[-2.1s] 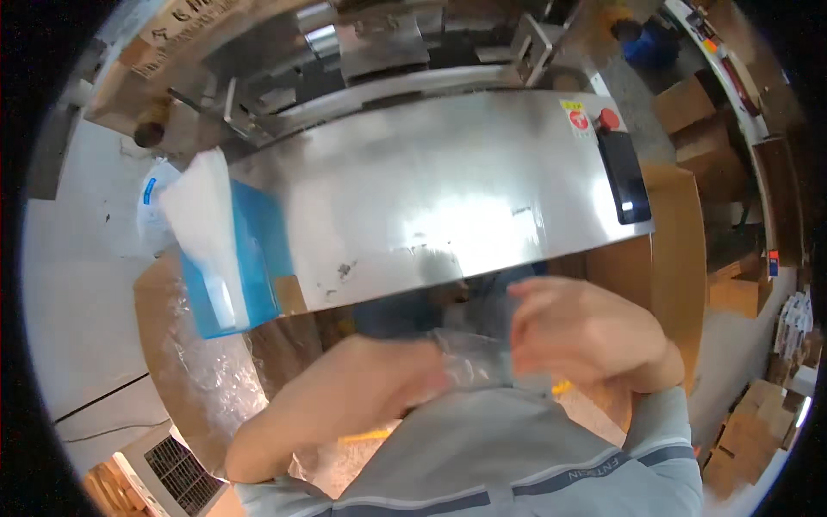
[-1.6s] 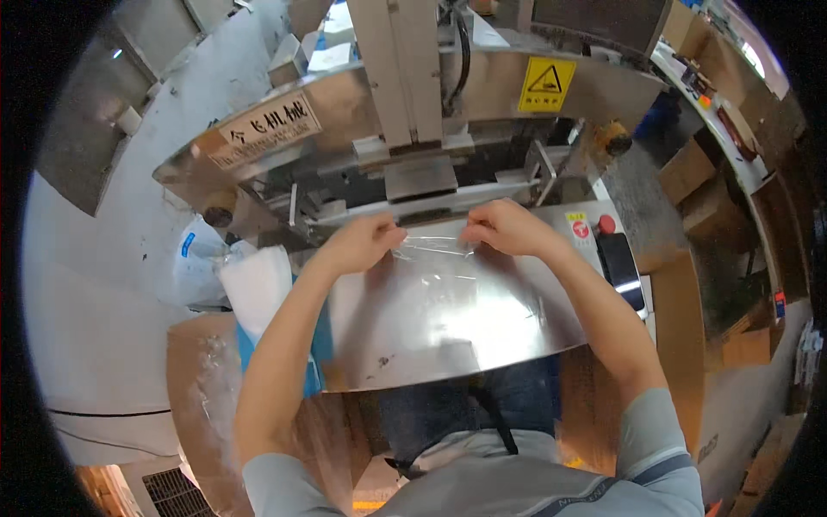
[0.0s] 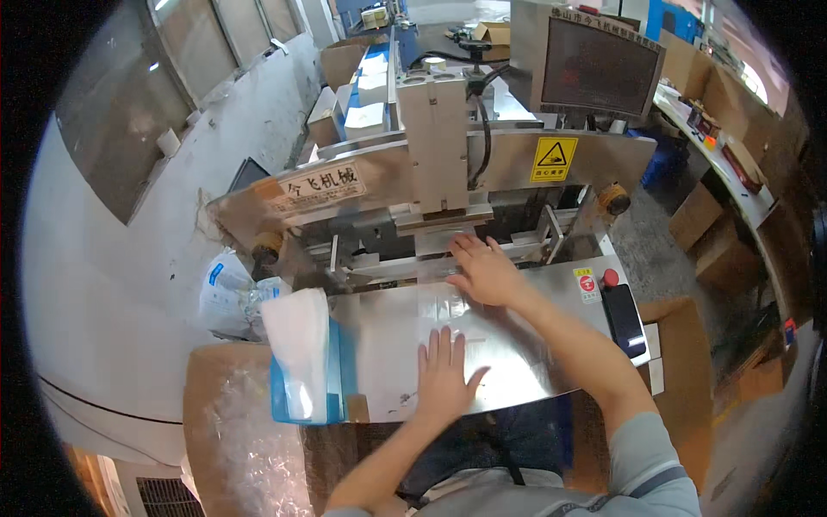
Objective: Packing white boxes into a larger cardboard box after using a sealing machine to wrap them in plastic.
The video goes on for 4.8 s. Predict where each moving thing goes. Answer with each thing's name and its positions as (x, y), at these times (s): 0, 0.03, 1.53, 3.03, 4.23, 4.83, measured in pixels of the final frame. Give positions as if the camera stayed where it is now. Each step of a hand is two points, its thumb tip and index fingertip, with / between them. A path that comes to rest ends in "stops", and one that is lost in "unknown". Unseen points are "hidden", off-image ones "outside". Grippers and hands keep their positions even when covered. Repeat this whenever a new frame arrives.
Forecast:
white square pack with gold logo: hidden hidden (452, 297) (519, 371) (535, 400) (630, 429)
left hand: (479, 357)/(459, 329) (482, 363)/(459, 335) (445, 369)/(410, 349) (486, 278)/(474, 277) (526, 394)/(509, 354) (494, 403)/(492, 386)
right hand: (456, 281)/(457, 246) (454, 281)/(455, 246) (482, 290)/(484, 259) (540, 381)/(556, 332) (563, 430)/(582, 370) (640, 443)/(631, 455)

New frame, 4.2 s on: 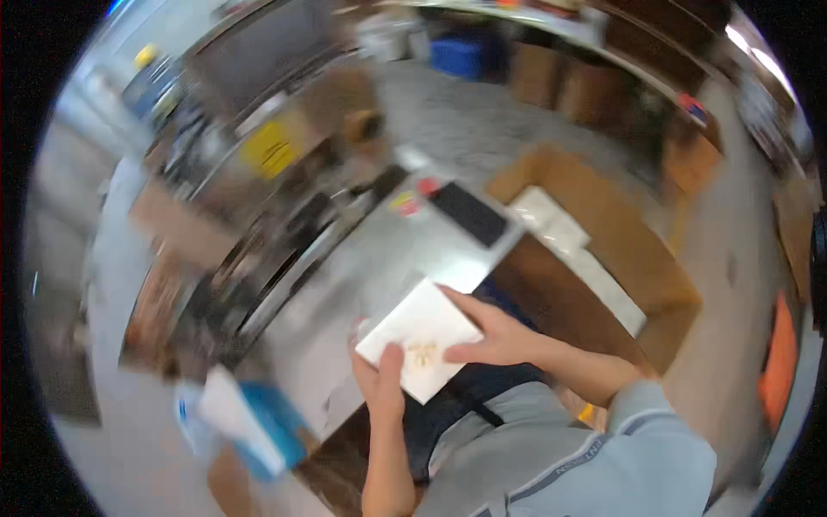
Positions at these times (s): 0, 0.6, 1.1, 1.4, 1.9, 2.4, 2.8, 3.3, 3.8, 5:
white square pack with gold logo: (420, 341) (585, 291) (564, 287) (565, 289) hidden hidden hidden hidden hidden hidden
clear plastic bag: hidden hidden hidden hidden (235, 409) (223, 416) (371, 395) (374, 383) (377, 372) (312, 307)
left hand: (398, 345)/(370, 318) (391, 365)/(390, 350) (387, 384)/(379, 365) (332, 417)/(327, 403) (230, 408)/(227, 420) (245, 410)/(245, 402) (356, 393)/(363, 400) (395, 394)/(376, 367) (336, 376)/(334, 374) (371, 335)/(335, 327)
right hand: (455, 355)/(442, 289) (603, 298)/(605, 313) (570, 292)/(583, 281) (569, 302)/(574, 316) (582, 243)/(580, 241) (408, 301)/(391, 269) (364, 370)/(367, 364) (392, 389)/(391, 380) (389, 335)/(392, 327) (303, 279)/(289, 254)

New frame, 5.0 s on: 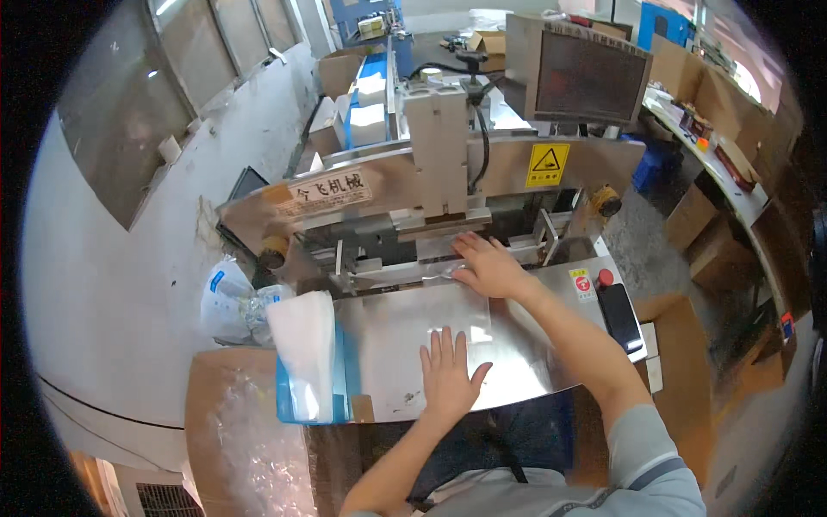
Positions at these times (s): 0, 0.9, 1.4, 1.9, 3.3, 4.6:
clear plastic bag: (455, 304) (458, 300) (457, 278) hidden hidden hidden
white square pack with gold logo: hidden hidden hidden (459, 296) (657, 383) hidden
left hand: (489, 361)/(463, 334) (491, 367)/(466, 343) (457, 363)/(420, 344) (455, 363)/(422, 343) (492, 291)/(467, 268) (257, 350)/(259, 347)
right hand: (462, 275)/(462, 245) (453, 259)/(461, 226) (452, 249)/(461, 224) (517, 310)/(519, 286) (664, 396)/(675, 366) (660, 368)/(660, 361)

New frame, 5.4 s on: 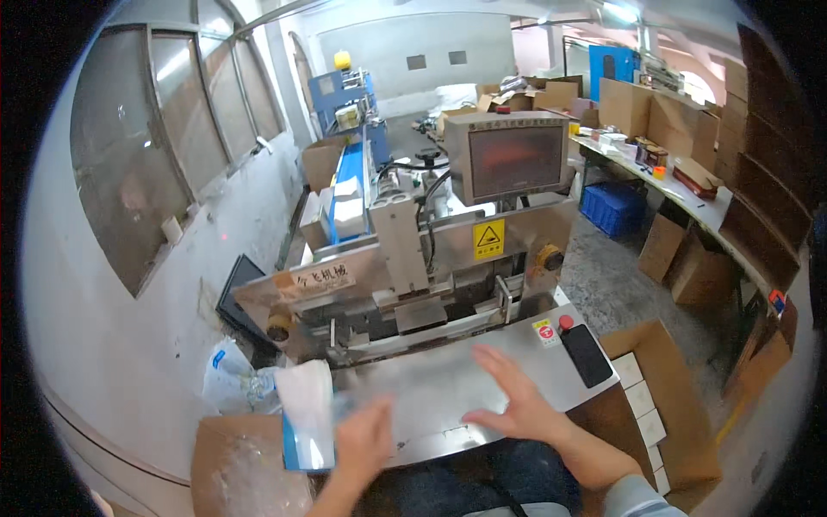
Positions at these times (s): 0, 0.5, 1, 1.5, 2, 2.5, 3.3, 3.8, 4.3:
clear plastic bag: (351, 411) (465, 459) (483, 455) (457, 430) (430, 354) (432, 359) (434, 359) (432, 347) hidden
left hand: (384, 413)/(387, 400) (440, 432)/(441, 439) (470, 450)/(471, 442) (427, 419)/(422, 418) (413, 329)/(408, 329) (467, 401)/(445, 378) (477, 416)/(451, 400) (454, 413)/(414, 399) (447, 414)/(411, 400)
right hand: (477, 403)/(483, 361) (475, 421)/(480, 414) (484, 445)/(490, 435) (491, 404)/(496, 400) (454, 318)/(459, 317) (437, 347)/(437, 318) (431, 331)/(434, 308) (423, 320)/(435, 306) (477, 359)/(479, 344)

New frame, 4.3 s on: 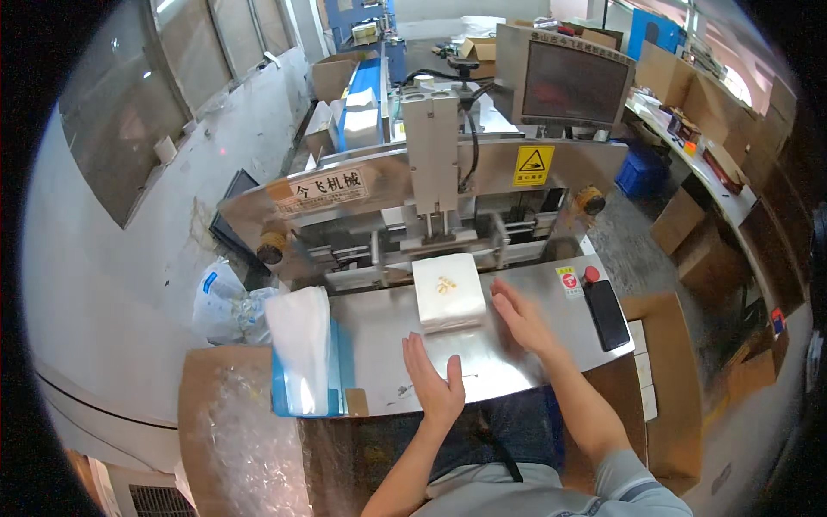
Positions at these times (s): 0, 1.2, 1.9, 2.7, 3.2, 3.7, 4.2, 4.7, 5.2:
white square pack with gold logo: (448, 290) (536, 378) (656, 443) hidden hidden hidden hidden hidden hidden
clear plastic bag: hidden hidden hidden hidden (285, 327) (493, 417) (484, 423) (490, 413) (477, 380)
left hand: (458, 359)/(420, 338) (489, 326)/(476, 305) (443, 287)/(439, 280) (250, 348)/(252, 343) (266, 326)/(264, 325) (475, 399)/(479, 393) (470, 399)/(470, 400) (492, 412)/(493, 396) (454, 360)/(445, 362)
right hand: (498, 299)/(500, 281) (552, 382)/(555, 342) (665, 446)/(659, 451) (652, 381)/(654, 379) (618, 359)/(624, 343) (511, 383)/(514, 379) (525, 370)/(532, 365) (502, 405)/(505, 396) (508, 357)/(515, 349)

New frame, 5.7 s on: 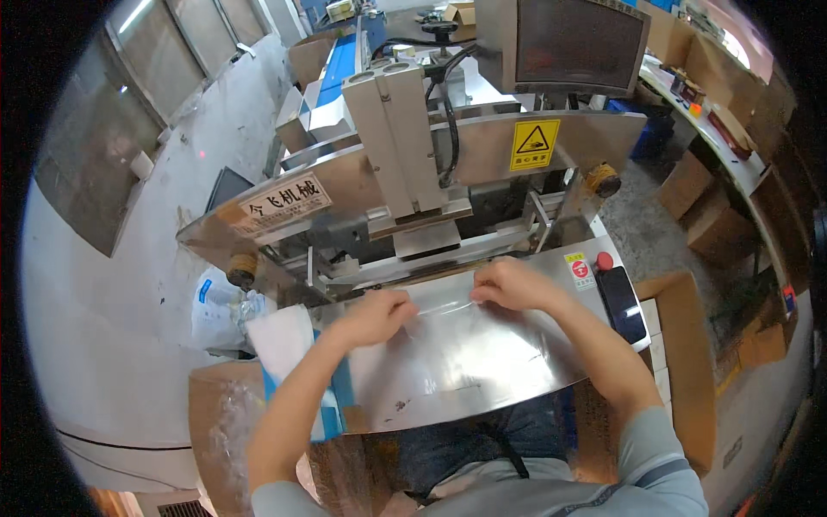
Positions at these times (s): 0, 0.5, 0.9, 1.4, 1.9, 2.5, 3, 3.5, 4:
clear plastic bag: (446, 330) (437, 289) (439, 291) (441, 295) (435, 282) hidden hidden hidden hidden
white square pack with gold logo: hidden hidden hidden hidden hidden (441, 287) (441, 287) (475, 346) (607, 389)
left hand: (421, 310)/(409, 316) (416, 249)/(411, 233) (477, 351)/(451, 323) (484, 358)/(454, 334) (478, 371)/(443, 347) unknown
right hand: (481, 297)/(485, 293) (457, 243)/(459, 239) (444, 270)/(439, 237) (445, 262)/(443, 235) (437, 243)/(440, 226) (484, 288)/(484, 259) (488, 310)/(493, 286) (502, 345)/(508, 300) (633, 402)/(640, 360)

